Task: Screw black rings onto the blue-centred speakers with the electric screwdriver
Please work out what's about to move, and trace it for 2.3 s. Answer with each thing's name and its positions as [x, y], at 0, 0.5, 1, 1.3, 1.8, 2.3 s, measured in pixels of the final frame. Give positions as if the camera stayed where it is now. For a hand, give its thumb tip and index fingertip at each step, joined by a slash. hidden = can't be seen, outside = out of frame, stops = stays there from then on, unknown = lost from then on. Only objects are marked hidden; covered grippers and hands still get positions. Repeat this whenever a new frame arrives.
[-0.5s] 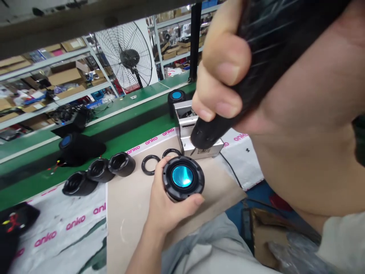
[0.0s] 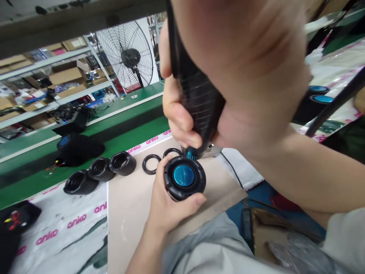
black electric screwdriver: hidden [262, 62] [222, 94] hidden hidden hidden
left hand: [204, 191]/[173, 157] [202, 190]/[172, 157] [203, 192]/[171, 156] [205, 213]/[174, 155] [213, 208]/[177, 159] [205, 201]/[177, 158]

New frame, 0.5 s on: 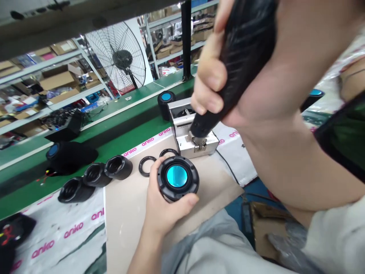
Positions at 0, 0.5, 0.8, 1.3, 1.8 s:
black electric screwdriver: [237, 65] [208, 96] hidden hidden hidden
left hand: [197, 192]/[167, 159] [197, 194]/[166, 159] [199, 216]/[168, 157] [207, 210]/[172, 161] [199, 203]/[172, 160]

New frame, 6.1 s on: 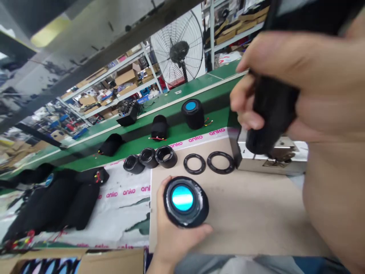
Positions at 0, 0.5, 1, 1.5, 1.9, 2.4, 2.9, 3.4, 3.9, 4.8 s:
black electric screwdriver: hidden [238, 158] [217, 162] [217, 159] [202, 164] [196, 167] [241, 155] [244, 186] [254, 190] [255, 179]
black speaker with blue centre: [186, 202] [184, 204] [178, 205] [175, 206] [174, 207] [184, 204] [186, 204] [201, 218] [208, 214] [208, 206]
black plastic ring: [194, 164] [194, 164] [194, 164] [194, 164] [191, 166] [196, 159] [204, 149] [213, 165] [218, 168] [214, 185]
left hand: [206, 222]/[163, 178] [200, 225]/[171, 177] [191, 218]/[166, 178] [188, 221]/[161, 182] [181, 245]/[161, 182] [198, 227]/[170, 179] [203, 236]/[174, 178] [216, 258]/[174, 176] [237, 254]/[202, 182] [248, 255]/[203, 168]

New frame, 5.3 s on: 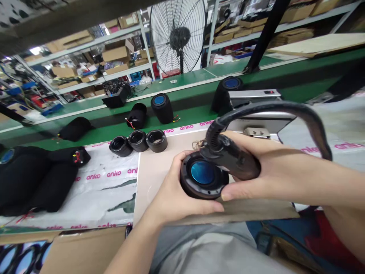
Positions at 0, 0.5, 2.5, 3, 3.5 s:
black electric screwdriver: [234, 158] [227, 155] hidden hidden hidden
black speaker with blue centre: [203, 177] [202, 176] [238, 168] stops
black plastic ring: [204, 174] [203, 175] [241, 167] stops
left hand: [232, 215]/[197, 153] [231, 219]/[191, 150] [266, 191]/[227, 144] [277, 197]/[232, 144] [269, 191]/[228, 144]

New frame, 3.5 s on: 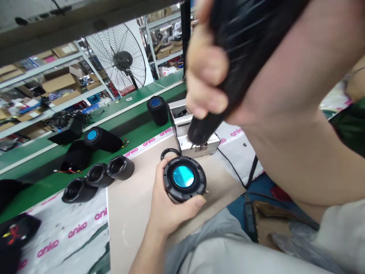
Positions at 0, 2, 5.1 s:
black speaker with blue centre: [184, 179] [182, 170] [121, 138]
left hand: [207, 195]/[174, 158] [202, 193]/[176, 158] [92, 118]/[81, 114]

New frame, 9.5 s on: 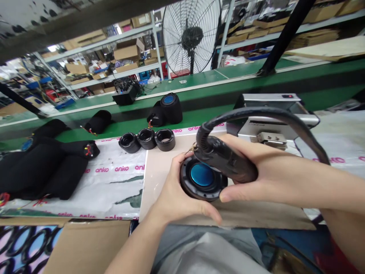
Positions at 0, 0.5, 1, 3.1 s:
black electric screwdriver: [227, 160] [223, 155] outside hidden
black speaker with blue centre: [202, 177] [202, 174] [209, 170] [247, 166]
black plastic ring: [203, 177] [202, 175] [192, 175] [229, 170]
left hand: [229, 231]/[193, 153] [235, 213]/[194, 147] [234, 188]/[203, 149] [280, 190]/[234, 144]

